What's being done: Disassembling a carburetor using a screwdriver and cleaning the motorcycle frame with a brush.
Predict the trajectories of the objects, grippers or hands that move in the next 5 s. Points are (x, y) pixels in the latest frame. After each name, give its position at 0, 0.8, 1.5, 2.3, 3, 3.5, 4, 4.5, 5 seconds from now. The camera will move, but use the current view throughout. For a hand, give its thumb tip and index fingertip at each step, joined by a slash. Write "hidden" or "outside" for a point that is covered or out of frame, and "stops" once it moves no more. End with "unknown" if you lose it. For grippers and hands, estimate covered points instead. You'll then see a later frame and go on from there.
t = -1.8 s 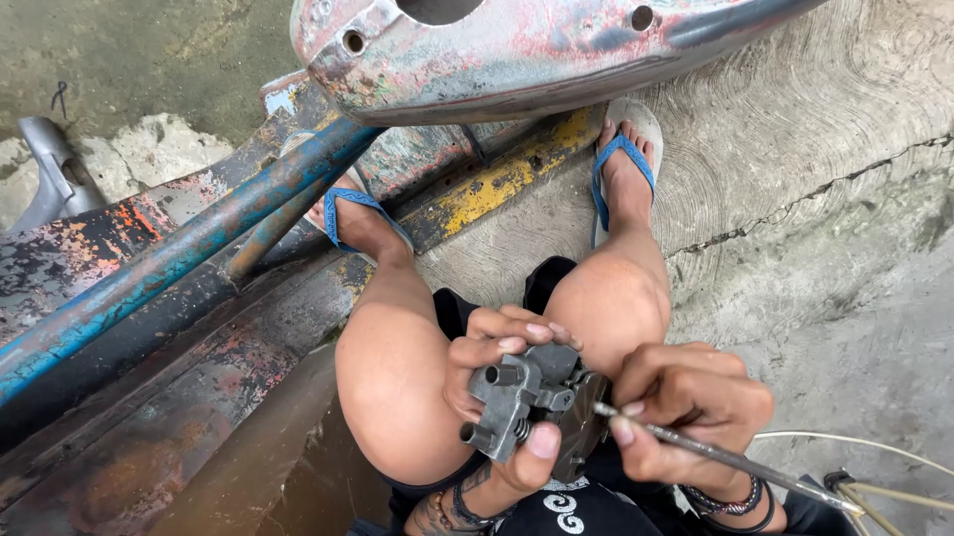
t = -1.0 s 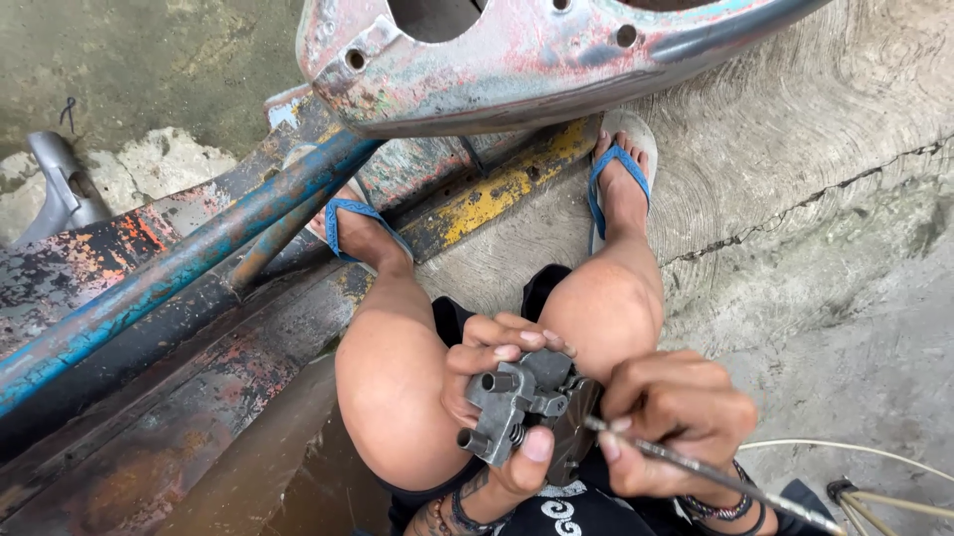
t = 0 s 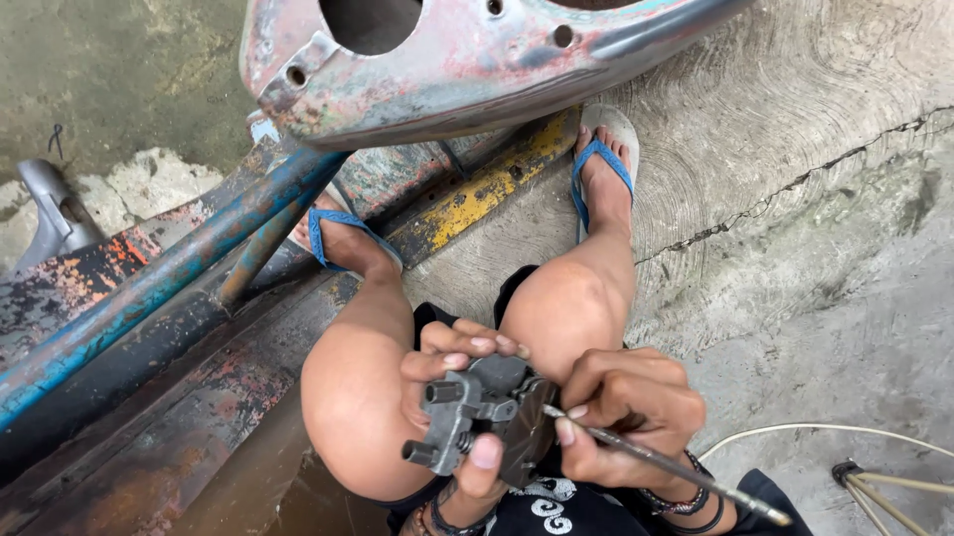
gray metal carburetor part: (486, 415) (456, 416) (482, 416) (482, 424) stops
long thin metal screwdriver: (663, 463) (653, 447) (656, 459) (656, 466) (662, 443) (656, 470) (658, 472) (658, 468) (657, 462)
left hand: (504, 432)/(476, 365) (450, 300)/(439, 275) (480, 421)/(452, 355) (487, 442)/(456, 377) (492, 444)/(456, 376) (487, 447)/(454, 377) (491, 447)/(457, 377) stops
right hand: (552, 419)/(603, 427) (534, 415)/(583, 419) (541, 420)/(590, 427) (543, 425)/(595, 429) (549, 397)/(605, 408) (540, 434)/(599, 437) (542, 431)/(595, 437) (543, 426)/(598, 433) (548, 412)/(607, 420)

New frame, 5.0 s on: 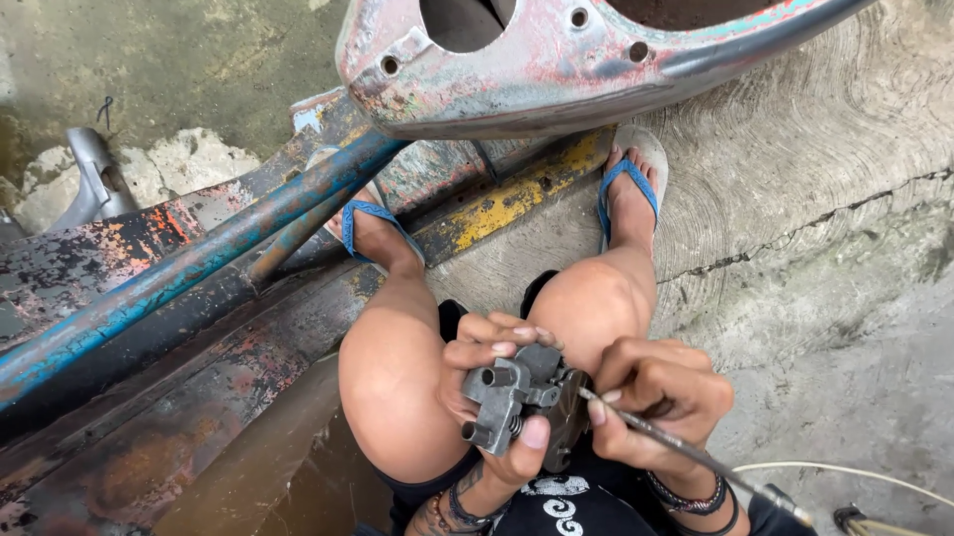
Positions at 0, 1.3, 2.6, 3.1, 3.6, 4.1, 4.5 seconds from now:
gray metal carburetor part: (528, 400) (429, 440) (402, 414) (482, 433) (476, 434) (467, 454) (465, 460)
long thin metal screwdriver: (692, 454) (944, 402) (585, 222) (632, 342) (630, 284) (619, 347) (613, 376)
black bristle brush: hidden hidden (550, 230) (602, 383) (607, 321) (591, 383) (597, 400)
left hand: (539, 418)/(509, 355) (368, 413)/(414, 352) (360, 405)/(366, 343) (476, 433)/(451, 372) (466, 433)/(439, 376) (467, 461)/(447, 406) (476, 479)/(455, 417)
right hand: (586, 398)/(641, 413) (764, 353)/(777, 334) (556, 238)/(584, 243) (580, 414)/(610, 370) (580, 351)/(623, 306) (567, 421)/(600, 363) (573, 451)/(595, 385)

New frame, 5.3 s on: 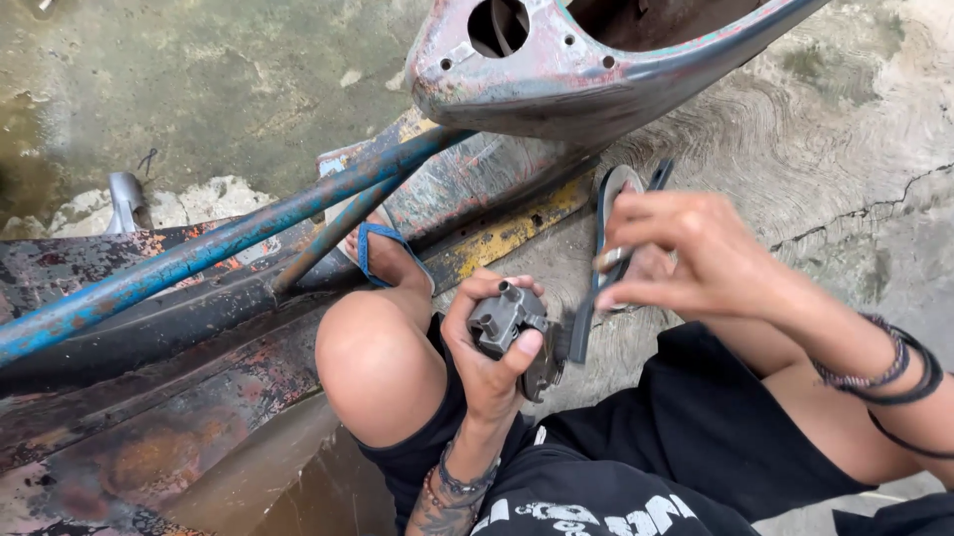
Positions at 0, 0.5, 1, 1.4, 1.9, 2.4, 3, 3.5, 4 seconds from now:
gray metal carburetor part: (519, 333) (519, 331) (502, 338) (487, 344) (475, 346) (477, 345) (467, 346) (462, 352) (455, 354)
long thin metal screwdriver: (614, 258) (620, 292) (608, 275) (587, 302) (577, 294) (585, 312) (583, 309) (606, 76) (535, 16)
black bristle brush: (608, 275) (609, 305) (596, 297) (579, 312) (540, 322) (550, 331) (547, 331) (567, 60) (502, 27)
left hand: (533, 331)/(509, 296) (534, 333)/(517, 304) (520, 336)/(499, 304) (501, 342)/(482, 309) (458, 345)/(451, 305) (454, 329)/(461, 292) (438, 338)/(447, 296) (426, 337)/(440, 301) (421, 340)/(430, 303)
right hand: (595, 313)/(611, 269) (590, 339)/(607, 304) (580, 325)/(597, 291) (555, 351)/(583, 310) (546, 334)/(581, 310) (553, 342)/(590, 324) (556, 342)/(602, 318) (579, 80)/(596, 75) (501, 27)/outside

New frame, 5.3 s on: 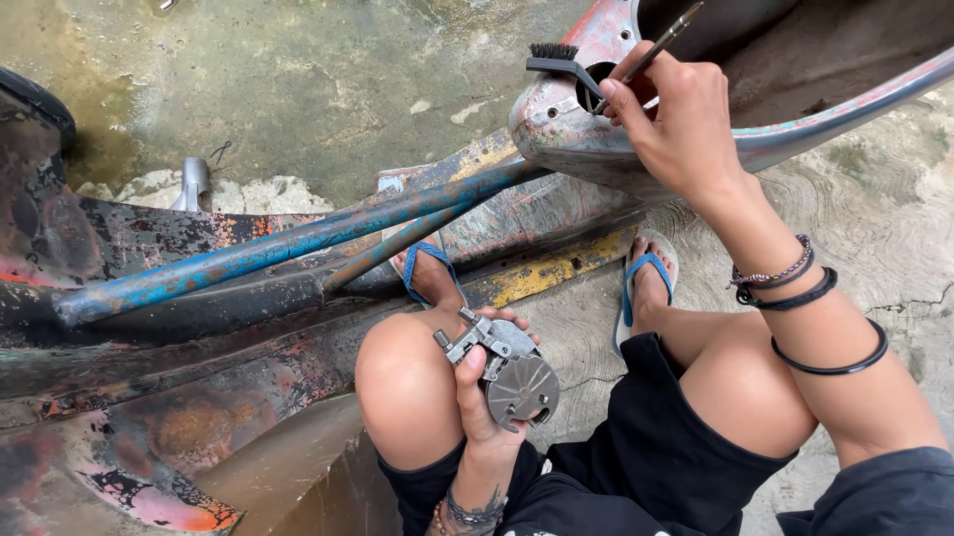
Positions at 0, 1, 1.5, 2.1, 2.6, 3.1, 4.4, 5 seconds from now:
long thin metal screwdriver: (650, 55) (642, 53) (646, 52) (650, 62) (641, 67) (646, 65) (629, 80) (622, 87)
right hand: (602, 81)/(616, 86) (603, 78)/(610, 89) (588, 70)/(627, 90) (620, 44)/(640, 88) (610, 59)/(622, 84) (627, 53)/(628, 85) (588, 92)/(578, 97) (581, 101)/(576, 104)

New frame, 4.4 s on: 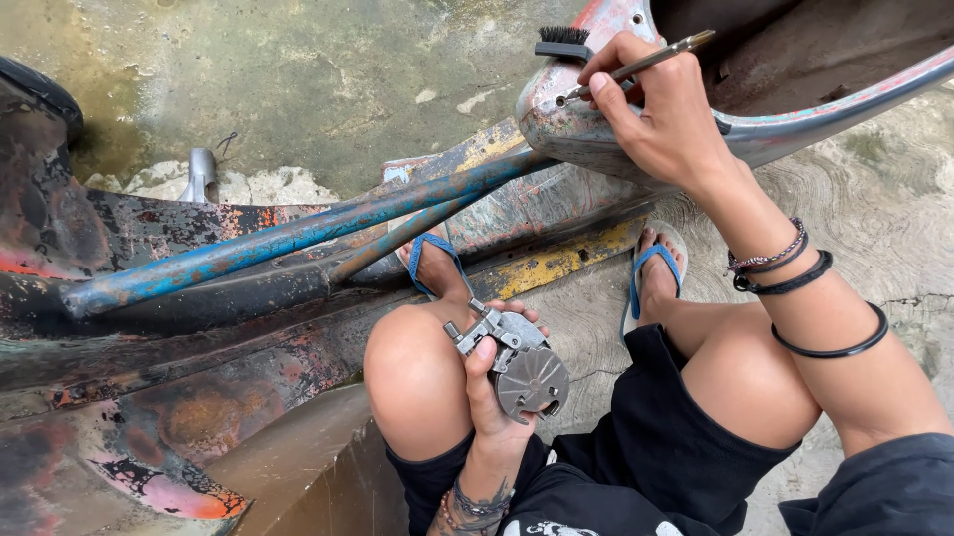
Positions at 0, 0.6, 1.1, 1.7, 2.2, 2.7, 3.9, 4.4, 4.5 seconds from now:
gray metal carburetor part: (520, 365) (520, 364) (520, 364) (522, 366) (523, 364) (492, 345) (506, 350) stops
long thin metal screwdriver: (641, 64) (633, 72) (640, 60) (632, 66) (636, 70) (662, 232) (676, 385) (669, 362) (668, 363)
left hand: (488, 344)/(499, 311) (489, 345)/(499, 311) (489, 345)/(499, 313) (489, 345)/(500, 312) (497, 344)/(502, 313) (459, 321)/(480, 274) (496, 344)/(510, 295) stops
right hand: (598, 78)/(588, 82) (591, 86)/(586, 90) (595, 74)/(596, 91) (588, 76)/(588, 91) (583, 82)/(580, 101) (585, 278)/(564, 277) (566, 377)/(567, 365) (568, 368)/(572, 360) (568, 370)/(572, 361)

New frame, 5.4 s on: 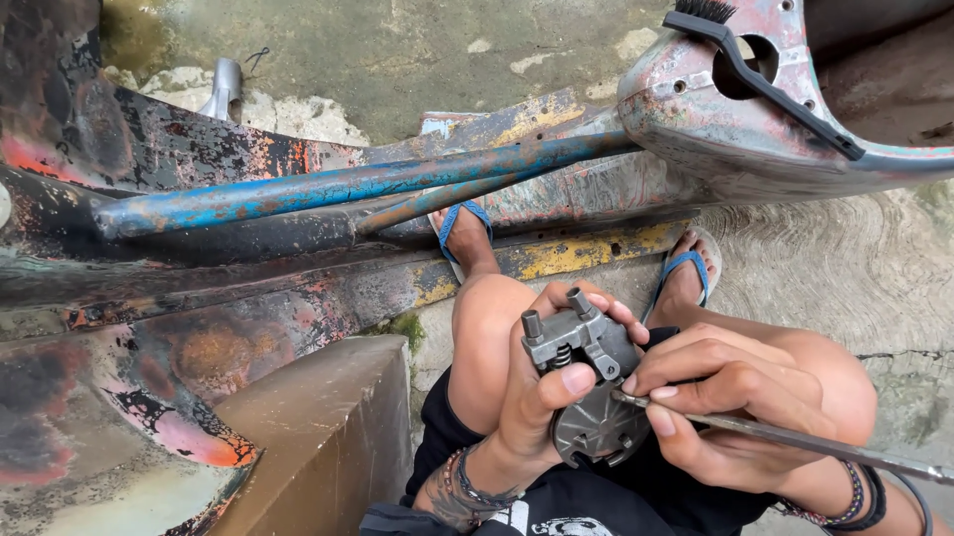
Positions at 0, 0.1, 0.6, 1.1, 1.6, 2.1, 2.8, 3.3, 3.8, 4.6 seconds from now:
long thin metal screwdriver: (781, 436) (778, 438) (772, 454) (754, 463) (748, 468) (756, 464) (754, 465) (766, 460) (755, 468) (746, 473)
left hand: (585, 374)/(598, 313) (583, 375)/(598, 317) (584, 382)/(598, 322) (584, 371)/(593, 316) (595, 374)/(596, 317) (601, 379)/(595, 318) stops
right hand: (654, 408)/(677, 413) (655, 418)/(670, 408) (637, 428)/(651, 424) (639, 428)/(657, 421) (646, 439)/(660, 433) (645, 430)/(661, 425) (646, 434)/(660, 427) (649, 418)/(670, 415) (649, 436)/(665, 431) (642, 430)/(664, 431)

